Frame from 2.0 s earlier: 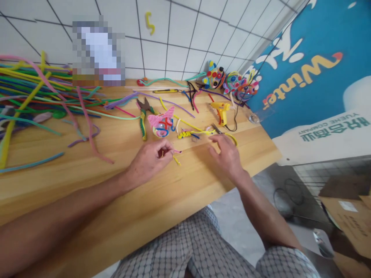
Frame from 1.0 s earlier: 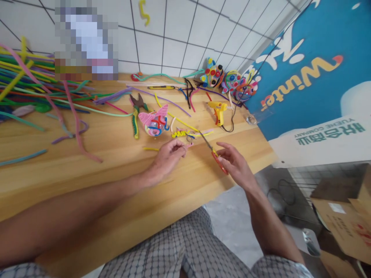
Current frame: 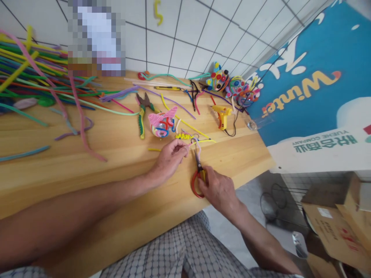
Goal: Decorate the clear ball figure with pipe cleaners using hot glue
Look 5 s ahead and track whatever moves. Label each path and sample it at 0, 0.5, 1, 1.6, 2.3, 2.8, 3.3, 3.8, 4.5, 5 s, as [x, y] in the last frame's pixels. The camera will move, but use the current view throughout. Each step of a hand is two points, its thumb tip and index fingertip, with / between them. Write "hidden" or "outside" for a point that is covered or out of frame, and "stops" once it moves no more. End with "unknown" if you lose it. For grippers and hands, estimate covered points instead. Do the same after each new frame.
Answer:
red and yellow scissors: [199, 174] [207, 174] [205, 175] [201, 170] [220, 144] stops
short pale pink pipe cleaner: [195, 145] [195, 144] [194, 144] [192, 149] [194, 152] [187, 151] [179, 148] [173, 146] [170, 150] [168, 140]
left hand: [190, 148]/[187, 151] [193, 147]/[188, 151] [191, 146]/[187, 150] [192, 153]/[190, 156] [193, 148]/[191, 152] [188, 151]/[186, 154] [173, 148]/[173, 150] [165, 150]/[168, 149] [167, 150]/[167, 152] [165, 147]/[164, 141]
right hand: [202, 178]/[201, 170] [194, 178]/[196, 164] [191, 175]/[195, 170] [188, 168]/[192, 167] [218, 146]/[214, 138] [188, 150]/[190, 154] [179, 147]/[184, 151] [174, 147]/[180, 152] [168, 151]/[177, 155] [167, 140]/[171, 146]

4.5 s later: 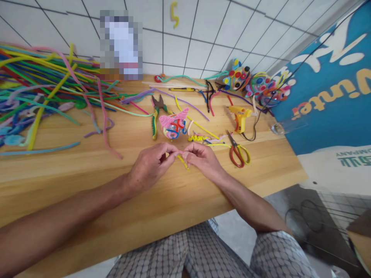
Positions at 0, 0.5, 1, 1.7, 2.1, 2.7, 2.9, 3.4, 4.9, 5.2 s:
short pale pink pipe cleaner: [179, 153] [178, 142] [176, 143] [174, 135] [178, 137] [173, 130] stops
left hand: [176, 152]/[177, 154] [174, 149]/[174, 143] [174, 148]/[174, 145] [171, 136]/[171, 134] [176, 141]/[176, 139] [171, 132]/[168, 117] [169, 126]/[170, 120] stops
right hand: [176, 154]/[185, 158] [175, 142]/[181, 149] [174, 145]/[178, 149] [181, 142]/[182, 143] [179, 137]/[181, 143] [172, 128]/[178, 135] [174, 126]/[180, 133] [177, 131]/[171, 129] [178, 128]/[178, 127] [179, 128]/[178, 129]

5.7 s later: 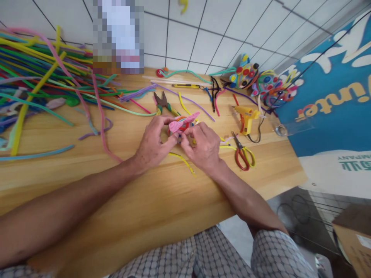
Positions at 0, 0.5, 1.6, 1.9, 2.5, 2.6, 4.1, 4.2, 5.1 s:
yellow hot glue gun: [247, 116] [247, 116] [247, 116] [247, 116] [247, 116] [247, 116] [223, 136] [221, 137] [207, 139]
short pale pink pipe cleaner: [181, 135] [184, 143] [184, 145] [184, 143] [183, 142] [183, 143] hidden hidden hidden
left hand: [175, 134]/[175, 123] [180, 144]/[182, 142] [177, 144]/[181, 146] [178, 143]/[181, 143] [178, 141]/[179, 144] [178, 140]/[179, 143] [175, 155]/[177, 158] stops
right hand: [182, 133]/[184, 136] [185, 143]/[186, 149] [182, 148]/[187, 151] [184, 146]/[186, 150] [184, 143]/[185, 147] [186, 140]/[188, 146] [220, 147]/[216, 144] unknown

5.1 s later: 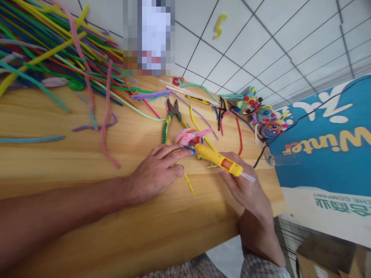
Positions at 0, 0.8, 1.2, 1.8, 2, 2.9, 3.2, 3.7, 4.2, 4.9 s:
yellow hot glue gun: [219, 160] [220, 160] [222, 162] [223, 165] [227, 164] [258, 153] stops
short pale pink pipe cleaner: hidden hidden hidden hidden hidden [183, 165] [184, 162] [190, 162] [192, 149] [190, 148]
left hand: [180, 168]/[177, 172] [181, 169]/[177, 171] [179, 168]/[178, 171] [178, 167]/[179, 172] [179, 167]/[178, 171] [180, 161]/[180, 162] [184, 160]/[182, 160] [186, 159]/[184, 157] [186, 149]/[188, 130] [185, 149]/[190, 132]
right hand: [218, 168]/[212, 161] [218, 168]/[211, 159] [221, 170]/[214, 162] [222, 173]/[215, 167] [226, 173]/[219, 168] [258, 160]/[263, 163] [213, 172]/[214, 176] [193, 164]/[195, 172] [193, 148]/[193, 153] [195, 151]/[187, 146]

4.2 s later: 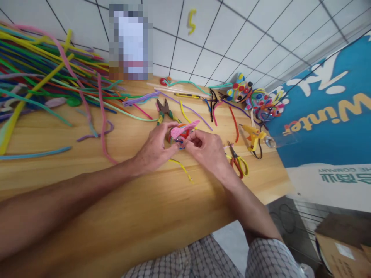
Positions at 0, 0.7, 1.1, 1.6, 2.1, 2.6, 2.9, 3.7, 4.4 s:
right hand: [185, 141]/[186, 146] [186, 143]/[178, 140] [186, 142]/[177, 139] [186, 143]/[180, 140] [192, 145]/[189, 143] [187, 143]/[190, 144] [186, 142]/[191, 143] [186, 143]/[189, 142] [188, 143]/[189, 140]

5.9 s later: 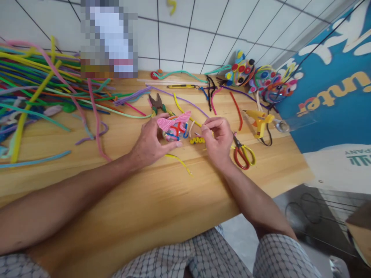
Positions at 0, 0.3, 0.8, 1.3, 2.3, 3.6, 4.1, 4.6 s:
clear ball figure with pink ears: [174, 127] [173, 125] [173, 126] [173, 126] [174, 126] [169, 114] stops
left hand: [177, 142]/[171, 119] [173, 139]/[168, 119] [137, 101]/[142, 116] [145, 108]/[142, 116] [146, 114]/[144, 111] [160, 131]/[159, 126] [168, 134]/[159, 122] [148, 116]/[148, 121]
right hand: [202, 125]/[205, 129] [208, 118]/[210, 117] [225, 105]/[222, 112] [216, 111]/[215, 112] [178, 145]/[184, 115] [168, 130]/[173, 112] [167, 131]/[172, 109] [202, 99]/[198, 108]

